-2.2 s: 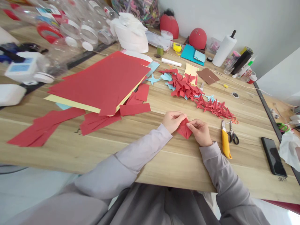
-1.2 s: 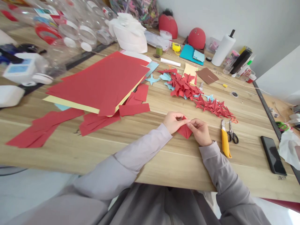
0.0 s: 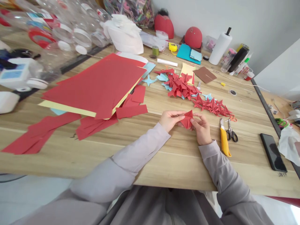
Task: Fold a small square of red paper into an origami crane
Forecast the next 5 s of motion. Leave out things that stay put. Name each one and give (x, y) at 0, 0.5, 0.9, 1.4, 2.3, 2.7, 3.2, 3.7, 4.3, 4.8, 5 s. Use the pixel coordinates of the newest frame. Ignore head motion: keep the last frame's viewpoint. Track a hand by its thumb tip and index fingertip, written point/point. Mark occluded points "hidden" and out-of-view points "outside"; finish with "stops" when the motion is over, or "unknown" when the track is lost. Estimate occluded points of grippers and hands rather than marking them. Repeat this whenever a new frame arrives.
small folded red paper: (187, 120) (188, 122) (188, 123) (188, 123) (188, 120) (190, 127) (191, 128) (189, 121) (190, 127) stops
left hand: (186, 117)/(187, 113) (188, 120)/(187, 117) (189, 122)/(187, 114) (189, 120)/(186, 117) (188, 119)/(185, 116) (194, 127)/(190, 129) (194, 130)/(191, 132) (193, 123)/(189, 125) (195, 129)/(189, 129) stops
right hand: (191, 119)/(193, 116) (190, 119)/(193, 116) (189, 119)/(190, 123) (186, 122)/(189, 126) (190, 119)/(190, 121) (187, 123)/(189, 126) (196, 116)/(191, 126) (189, 121)/(191, 126) (195, 117)/(191, 126) (195, 116)/(192, 125) (186, 123)/(190, 127)

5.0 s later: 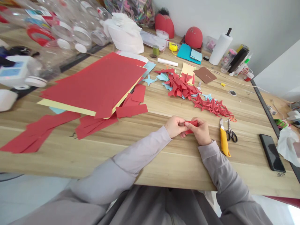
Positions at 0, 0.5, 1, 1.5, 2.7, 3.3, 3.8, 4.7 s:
small folded red paper: (190, 126) (191, 128) (188, 124) (188, 122) (186, 120) (187, 121) (192, 118) (190, 119)
left hand: (195, 128)/(189, 130) (195, 129)/(187, 131) (191, 125)/(187, 127) (194, 128)/(190, 129) (188, 120)/(189, 115) (188, 119)/(189, 115) (189, 125)/(192, 113) (190, 127)/(192, 117)
right hand: (186, 123)/(190, 127) (196, 116)/(190, 127) (191, 118)/(191, 123) (193, 118)/(192, 124) (193, 117)/(192, 123) (192, 119)/(191, 117) (195, 117)/(196, 115) (194, 117)/(192, 113)

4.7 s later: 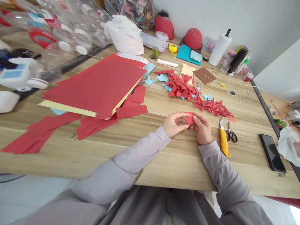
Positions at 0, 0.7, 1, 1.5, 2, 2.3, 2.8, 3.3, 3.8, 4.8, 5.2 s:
small folded red paper: (190, 119) (187, 121) (185, 121) (186, 121) (187, 122) (187, 122) (189, 122) (189, 122) (188, 122) (187, 126) (186, 127)
left hand: (190, 128)/(192, 117) (187, 123)/(191, 116) (186, 119)/(189, 118) (183, 120)/(187, 117) (187, 121)/(188, 117) (187, 121)/(188, 118) (186, 121)/(187, 118) (185, 122)/(187, 119) (184, 122)/(189, 118) (188, 121)/(188, 120) (190, 121)/(187, 121)
right hand: (194, 117)/(192, 113) (190, 120)/(189, 114) (189, 121)/(189, 114) (188, 125)/(190, 115) (189, 123)/(190, 118) (189, 122)/(189, 119) (189, 122)/(192, 118) (189, 122)/(191, 118) (189, 123)/(191, 119) (187, 122)/(189, 120) (186, 124)/(186, 122)

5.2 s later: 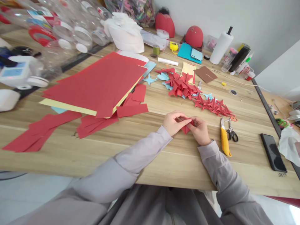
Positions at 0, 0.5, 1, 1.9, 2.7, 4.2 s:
small folded red paper: (187, 126) (187, 125) (191, 121) (192, 121) (191, 122) (191, 124)

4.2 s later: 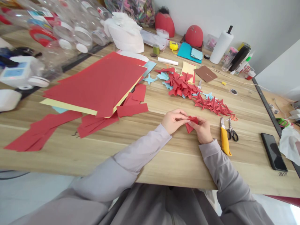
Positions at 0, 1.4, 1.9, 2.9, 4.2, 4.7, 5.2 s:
small folded red paper: (191, 124) (187, 128) (186, 127) (190, 125) (187, 128) (190, 125) (187, 128)
right hand: (188, 122)/(188, 119) (184, 125)/(183, 124) (184, 126)/(183, 123) (186, 123)/(186, 123) (183, 126)/(183, 126) (187, 122)/(187, 122) (184, 127)/(185, 127)

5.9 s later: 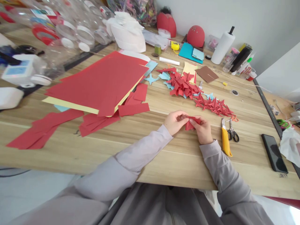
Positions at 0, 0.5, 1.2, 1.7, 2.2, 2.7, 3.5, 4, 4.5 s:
small folded red paper: (192, 123) (193, 123) (194, 122) (195, 122) (196, 121) (197, 120) (188, 115) (187, 120) (189, 123)
left hand: (190, 119)/(190, 117) (191, 121)/(189, 119) (191, 124)/(190, 122) (191, 126)/(191, 122) (192, 128)/(192, 122) (192, 126)/(193, 121) (185, 111)/(185, 110) (190, 117)/(186, 116) (189, 119)/(189, 118)
right hand: (190, 119)/(190, 119) (191, 119)/(190, 119) (192, 119)/(192, 118) (194, 117)/(194, 117) (195, 117)/(194, 117) (196, 116)/(196, 117) (197, 116)/(191, 117) (194, 117)/(189, 118) (191, 119)/(188, 117)

